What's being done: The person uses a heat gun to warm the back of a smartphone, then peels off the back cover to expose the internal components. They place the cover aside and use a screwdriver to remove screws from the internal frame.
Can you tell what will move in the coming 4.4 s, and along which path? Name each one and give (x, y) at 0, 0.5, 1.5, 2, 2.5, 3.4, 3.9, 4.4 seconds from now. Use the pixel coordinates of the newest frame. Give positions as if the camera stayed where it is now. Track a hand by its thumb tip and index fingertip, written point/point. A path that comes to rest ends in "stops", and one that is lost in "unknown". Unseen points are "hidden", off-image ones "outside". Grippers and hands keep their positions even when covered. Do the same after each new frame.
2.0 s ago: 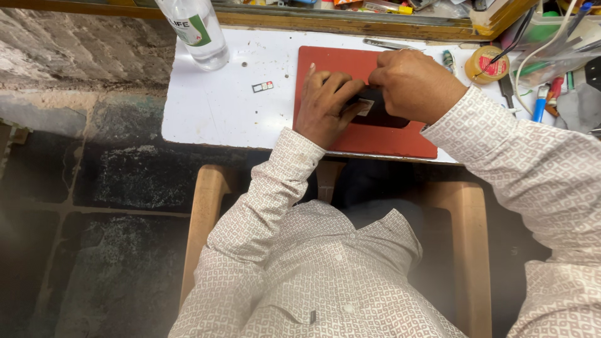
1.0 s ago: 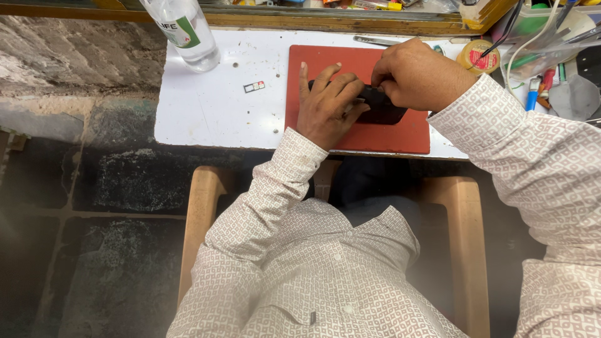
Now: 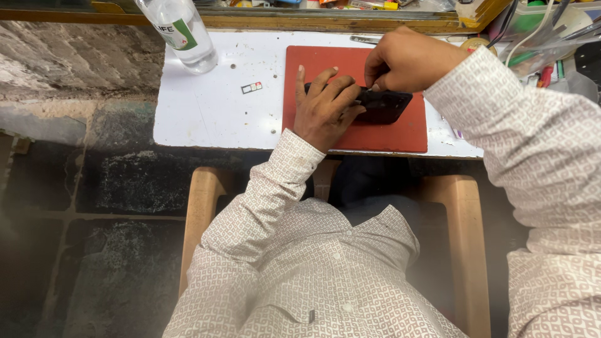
left hand: (360, 109)/(357, 91) (361, 108)/(358, 95) (373, 112)/(364, 89) (375, 108)/(359, 91) (374, 108)/(361, 91) (378, 109)/(368, 88) (388, 107)/(367, 88) (388, 108)/(369, 93)
right hand: (380, 84)/(374, 79) (379, 90)/(377, 86) (381, 89)/(375, 84) (390, 90)/(384, 84) (385, 93)/(379, 88) (392, 86)/(381, 84) (393, 81)/(380, 77) (395, 90)/(389, 90)

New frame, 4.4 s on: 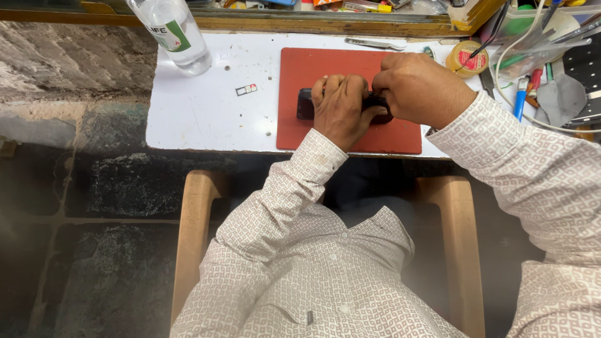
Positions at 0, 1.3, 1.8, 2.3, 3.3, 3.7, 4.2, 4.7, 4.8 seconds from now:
black smartphone: (357, 105) (343, 102) (343, 99) (354, 102) (353, 99) (341, 97) stops
left hand: (382, 109)/(363, 95) (395, 111)/(379, 90) (392, 112)/(382, 85) (355, 107)/(344, 85) (350, 104)/(341, 82) (399, 114)/(386, 80) (401, 104)/(386, 87) (403, 105)/(390, 87) (403, 107)/(393, 87)
right hand: (389, 91)/(383, 91) (406, 88)/(396, 86) (406, 86)/(397, 84) (406, 87)/(398, 86) (404, 85)/(395, 83) (408, 83)/(394, 79) (407, 88)/(398, 86) stops

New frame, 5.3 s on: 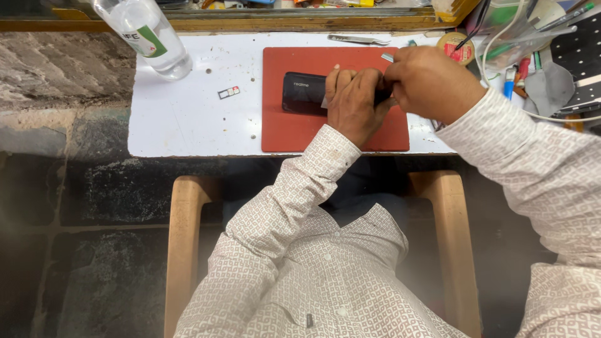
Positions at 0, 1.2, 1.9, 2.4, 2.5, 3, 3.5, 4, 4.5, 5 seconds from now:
black smartphone: (331, 94) (340, 72) (345, 47) (344, 55) (343, 56) (344, 58) (345, 51) (353, 56) (355, 65) (348, 69)
left hand: (393, 99)/(378, 87) (385, 58)/(357, 38) (365, 27)/(328, 27) (360, 42)/(328, 27) (358, 42)/(327, 29) (359, 40)/(333, 34) (380, 52)/(332, 29) (387, 56)/(337, 36) (385, 60)/(346, 44) (371, 61)/(339, 51)
right hand: (396, 87)/(392, 83) (382, 87)/(384, 83) (377, 44)/(383, 40) (376, 36)/(379, 32) (375, 31)/(377, 28) (362, 25)/(362, 25) (359, 30)/(353, 23) (372, 32)/(358, 26) (373, 44)/(361, 39) (370, 55)/(364, 50)

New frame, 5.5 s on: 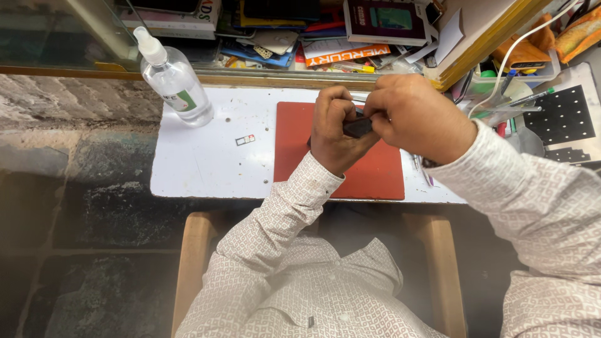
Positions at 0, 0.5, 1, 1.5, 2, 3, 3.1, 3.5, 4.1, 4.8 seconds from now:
black smartphone: (356, 127) (362, 125) (363, 127) (364, 122) (356, 114) (355, 116) (353, 116) (356, 113) (355, 114) (350, 117)
left hand: (379, 121)/(352, 111) (375, 121)/(364, 108) (377, 126)/(365, 112) (375, 120)/(366, 108) (377, 111)/(357, 101) (375, 115)/(359, 107) (375, 117)/(358, 103) (368, 115)/(361, 100) (367, 118)/(357, 106) (364, 125)/(356, 104)
right hand: (377, 118)/(371, 113) (386, 114)/(376, 110) (387, 118)/(380, 113) (389, 115)/(382, 111) (385, 107)/(380, 100) (383, 109)/(377, 104) (381, 110)/(376, 105) (378, 109)/(376, 103) (376, 109)/(372, 104) (373, 113)/(370, 110)

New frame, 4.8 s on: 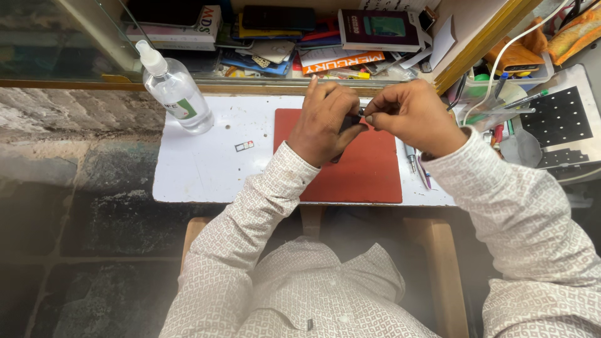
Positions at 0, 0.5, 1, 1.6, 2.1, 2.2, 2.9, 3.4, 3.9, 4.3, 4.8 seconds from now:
black smartphone: (348, 122) (348, 119) (345, 120) (344, 116) (344, 111) (342, 114) (334, 120) (334, 110) (341, 107) (340, 113) (333, 146)
left hand: (362, 129)/(353, 109) (363, 123)/(351, 110) (358, 121)/(348, 110) (355, 121)/(350, 105) (353, 122)/(348, 117) (349, 121)/(344, 115) (350, 118)/(340, 98) (330, 96)/(339, 90) (350, 103)/(347, 88) (337, 96)/(320, 93) (326, 148)/(303, 137)
right hand: (371, 118)/(368, 115) (368, 113)/(364, 109) (365, 112)/(359, 107) (363, 114)/(362, 110) (365, 123)/(359, 117) (361, 123)/(355, 118) (352, 123)/(353, 117) (354, 119)/(356, 114) (359, 120)/(359, 114) (367, 115)/(369, 111) (363, 145)/(363, 144)

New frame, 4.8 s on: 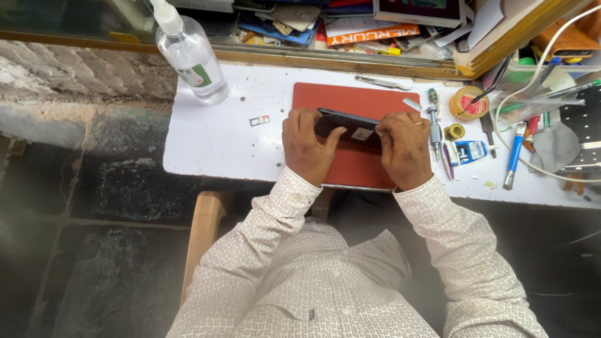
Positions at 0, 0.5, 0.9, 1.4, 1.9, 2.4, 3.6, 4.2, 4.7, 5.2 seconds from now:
left hand: (342, 129)/(319, 115) (345, 132)/(324, 121) (338, 121)/(323, 124) (339, 128)/(325, 129) (348, 131)/(336, 120) (342, 129)/(335, 128) (340, 143)/(338, 137) (340, 139)/(336, 132) (350, 147)/(354, 132) (355, 139)/(351, 131)
right hand: (382, 128)/(382, 127) (377, 130)/(378, 129) (376, 128)/(378, 125) (377, 126)/(377, 125) (375, 128)/(375, 126) (374, 129)/(374, 127) (378, 135)/(383, 133) (368, 151)/(373, 152) (369, 153)/(373, 151) (378, 149)/(383, 143)

